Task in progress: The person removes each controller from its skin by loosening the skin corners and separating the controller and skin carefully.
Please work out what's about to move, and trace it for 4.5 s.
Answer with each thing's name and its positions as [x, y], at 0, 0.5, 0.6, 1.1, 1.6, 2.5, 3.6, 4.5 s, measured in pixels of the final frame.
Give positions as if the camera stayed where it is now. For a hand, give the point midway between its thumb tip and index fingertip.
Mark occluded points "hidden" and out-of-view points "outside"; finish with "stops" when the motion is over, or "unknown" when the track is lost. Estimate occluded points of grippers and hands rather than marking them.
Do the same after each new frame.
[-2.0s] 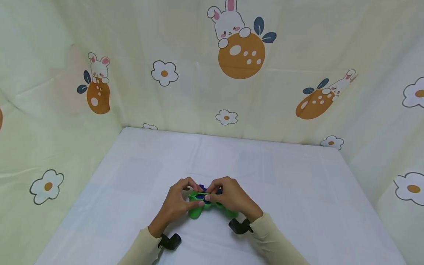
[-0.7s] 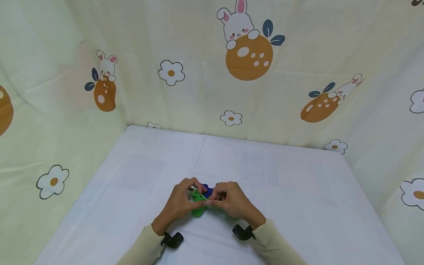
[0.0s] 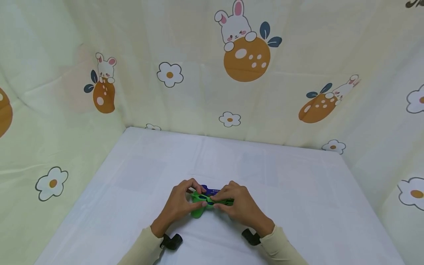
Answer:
green silicone controller skin: [209, 204] [216, 203] [216, 203] [216, 202] [216, 203] [217, 203] [216, 197] [216, 199]
right hand: [219, 201] [237, 192] [239, 192] [239, 199] [241, 201] [241, 205] [243, 204] [244, 207]

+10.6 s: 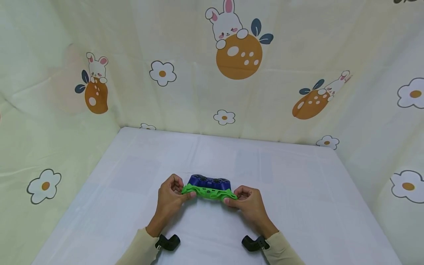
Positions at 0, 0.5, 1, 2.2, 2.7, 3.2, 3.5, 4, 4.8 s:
green silicone controller skin: [209, 193] [209, 194] [210, 197] [213, 211] [212, 208] [209, 209] [207, 212] [208, 215] [210, 209]
left hand: [198, 188] [198, 189] [201, 192] [206, 208] [201, 206] [199, 208] [198, 211] [199, 213] [201, 209]
right hand: [236, 197] [235, 197] [233, 198] [237, 206] [235, 194] [214, 192] [209, 197] [209, 199] [224, 194]

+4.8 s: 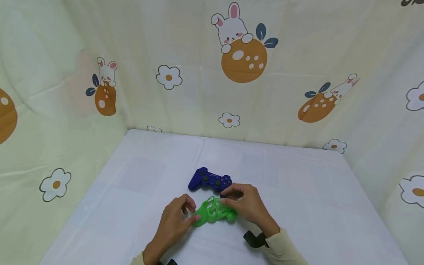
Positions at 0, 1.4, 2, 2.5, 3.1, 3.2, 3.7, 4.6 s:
green silicone controller skin: [214, 211] [229, 211] [230, 211] [230, 211] [230, 213] [230, 214] [231, 215] [222, 214]
left hand: [205, 210] [242, 202] [241, 201] [244, 201] [244, 199] [243, 198] [243, 197] [219, 192]
right hand: [228, 196] [246, 214] [245, 214] [246, 215] [243, 221] [243, 224] [248, 231] [250, 218]

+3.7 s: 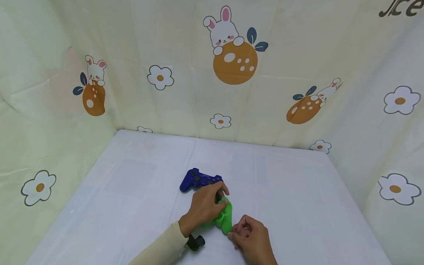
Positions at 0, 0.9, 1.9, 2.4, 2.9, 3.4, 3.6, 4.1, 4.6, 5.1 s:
green silicone controller skin: [222, 215] [214, 214] [212, 214] [214, 206] [215, 207] [217, 207] [217, 207] [216, 205] [212, 203] [196, 194]
left hand: [234, 196] [211, 192] [203, 206] [202, 203] [203, 203] [208, 201] [206, 202] [207, 202] [202, 201] [187, 193]
right hand: [239, 230] [241, 217] [237, 218] [242, 208] [241, 210] [240, 211] [240, 211] [240, 209] [236, 207] [222, 198]

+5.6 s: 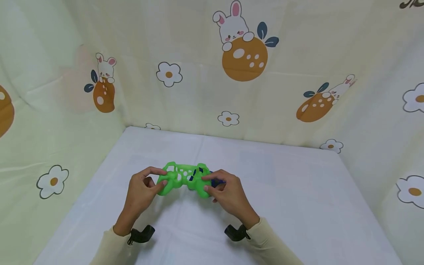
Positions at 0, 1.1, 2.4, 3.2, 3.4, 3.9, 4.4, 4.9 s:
green silicone controller skin: [185, 177] [159, 160] [156, 166] stops
left hand: [176, 177] [152, 159] [151, 162] [162, 157] [173, 160] [200, 171] [210, 176] [208, 175]
right hand: [211, 183] [181, 165] [177, 172] [180, 167] [187, 168] [221, 174] [238, 179] [231, 180]

